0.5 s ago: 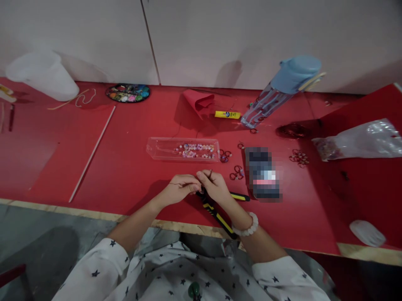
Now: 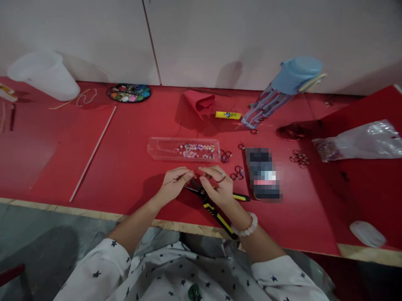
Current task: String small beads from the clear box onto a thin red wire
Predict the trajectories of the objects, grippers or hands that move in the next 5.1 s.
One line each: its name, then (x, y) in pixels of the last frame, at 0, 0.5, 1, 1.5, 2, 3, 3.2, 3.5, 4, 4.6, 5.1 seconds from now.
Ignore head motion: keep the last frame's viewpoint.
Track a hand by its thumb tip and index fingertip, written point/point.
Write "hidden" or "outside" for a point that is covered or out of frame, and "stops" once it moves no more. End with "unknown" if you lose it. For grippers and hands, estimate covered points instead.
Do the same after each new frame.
thin red wire with beaded ring: (195, 175) (195, 174) (196, 174) (196, 174) (199, 176) (198, 179) (199, 179) (199, 179) (200, 182) (197, 177) (195, 174)
left hand: (194, 172)/(195, 180) (196, 174)/(194, 184) (195, 175)/(192, 183) (194, 174)/(192, 183) (197, 175)/(194, 183) (199, 178)/(195, 187) (199, 177)/(196, 186) (198, 178)/(197, 185) (200, 182)/(201, 190) (195, 174)/(193, 183) (194, 172)/(192, 182)
right hand: (202, 176)/(197, 171) (198, 177)/(194, 175) (196, 174)/(196, 179) (195, 178)/(200, 177) (204, 175)/(209, 180) (199, 173)/(202, 180) (199, 174)/(203, 181) (198, 173)/(202, 182) (200, 169)/(201, 182) (210, 173)/(210, 169) (202, 173)/(198, 167)

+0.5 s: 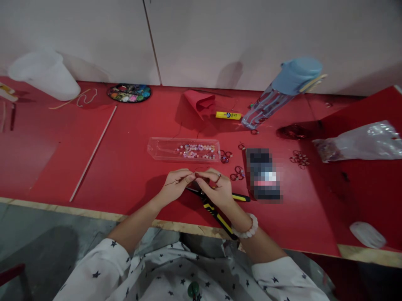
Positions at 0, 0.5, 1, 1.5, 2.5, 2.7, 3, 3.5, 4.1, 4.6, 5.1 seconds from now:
thin red wire with beaded ring: (195, 175) (196, 174) (196, 175) (199, 176) (198, 180) (199, 179) (199, 180) (200, 182) (197, 177) stops
left hand: (197, 174)/(194, 184) (195, 175)/(192, 183) (194, 175)/(192, 183) (197, 175)/(194, 184) (199, 178)/(195, 187) (199, 177)/(196, 186) (198, 179)/(197, 186) (200, 182)/(201, 190) (195, 174)/(193, 183) (194, 172)/(192, 182) (196, 178)/(193, 188)
right hand: (198, 177)/(194, 175) (196, 174)/(196, 179) (195, 178)/(200, 177) (204, 175)/(209, 181) (199, 173)/(202, 180) (199, 174)/(203, 181) (198, 173)/(202, 182) (200, 170)/(201, 182) (210, 173)/(210, 169) (202, 173)/(198, 167) (194, 177)/(194, 179)

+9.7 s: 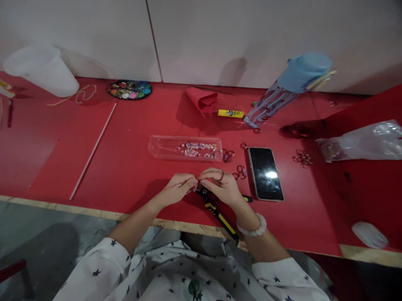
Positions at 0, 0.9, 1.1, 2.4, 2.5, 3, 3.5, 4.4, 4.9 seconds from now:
left hand: (198, 179)/(193, 191) (199, 178)/(193, 189) (198, 178)/(194, 190) (196, 173)/(196, 185) (196, 173)/(194, 185) (197, 177)/(193, 186) (197, 177)/(194, 185) (194, 172)/(191, 183) (197, 174)/(191, 186)
right hand: (200, 180)/(196, 182) (201, 184)/(199, 178) (205, 177)/(204, 179) (206, 171)/(207, 168) (206, 173)/(204, 171) (199, 178)/(197, 178) (198, 178)/(198, 182) (198, 176)/(194, 179) (199, 179)/(197, 181)

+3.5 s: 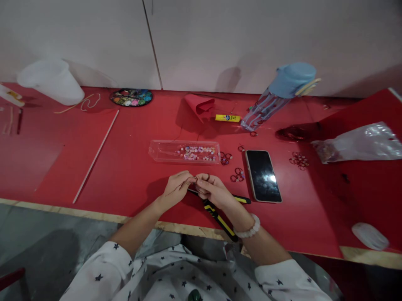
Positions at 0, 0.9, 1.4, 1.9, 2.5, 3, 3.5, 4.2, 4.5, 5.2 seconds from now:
thin red wire with beaded ring: (195, 179) (195, 179) (195, 179) (196, 179) (195, 177) (195, 178) (198, 180) (198, 180) (201, 182) (201, 188)
left hand: (195, 178)/(193, 187) (192, 174)/(190, 185) (195, 175)/(189, 188) (194, 176)/(190, 189) (194, 177)/(190, 187) (196, 179)/(189, 189) (197, 181)/(196, 190) (199, 182)/(193, 191) (203, 185)/(195, 193) (202, 189)/(199, 197)
right hand: (196, 179)/(197, 184) (197, 178)/(193, 181) (198, 180)/(195, 183) (200, 176)/(196, 177) (199, 179)/(195, 180) (198, 180)/(193, 179) (204, 172)/(198, 181) (201, 176)/(200, 183) (202, 172)/(202, 184) (195, 174)/(201, 190)

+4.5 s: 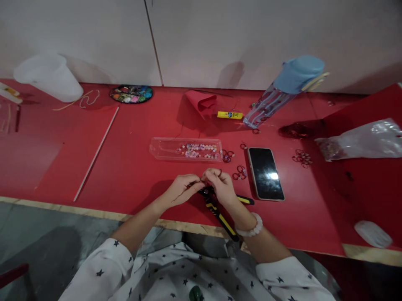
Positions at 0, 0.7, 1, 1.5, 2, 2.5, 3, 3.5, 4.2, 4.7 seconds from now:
thin red wire with beaded ring: (203, 181) (203, 186) (200, 181) (197, 176) stops
left hand: (205, 184)/(196, 191) (204, 187)/(201, 195) (200, 179)/(198, 189) (195, 176)/(193, 186) (197, 177)/(193, 186) (198, 178)/(194, 186) (195, 173)/(192, 184) (195, 173)/(191, 184) (193, 173)/(188, 184) (196, 176)/(192, 185)
right hand: (205, 170)/(204, 182) (196, 173)/(203, 188) (216, 164)/(212, 163) (200, 177)/(196, 173) (200, 176)/(197, 179) (200, 178)/(201, 181) (199, 177)/(198, 178) (199, 178)/(195, 182) (201, 176)/(197, 177) (200, 178)/(194, 181)

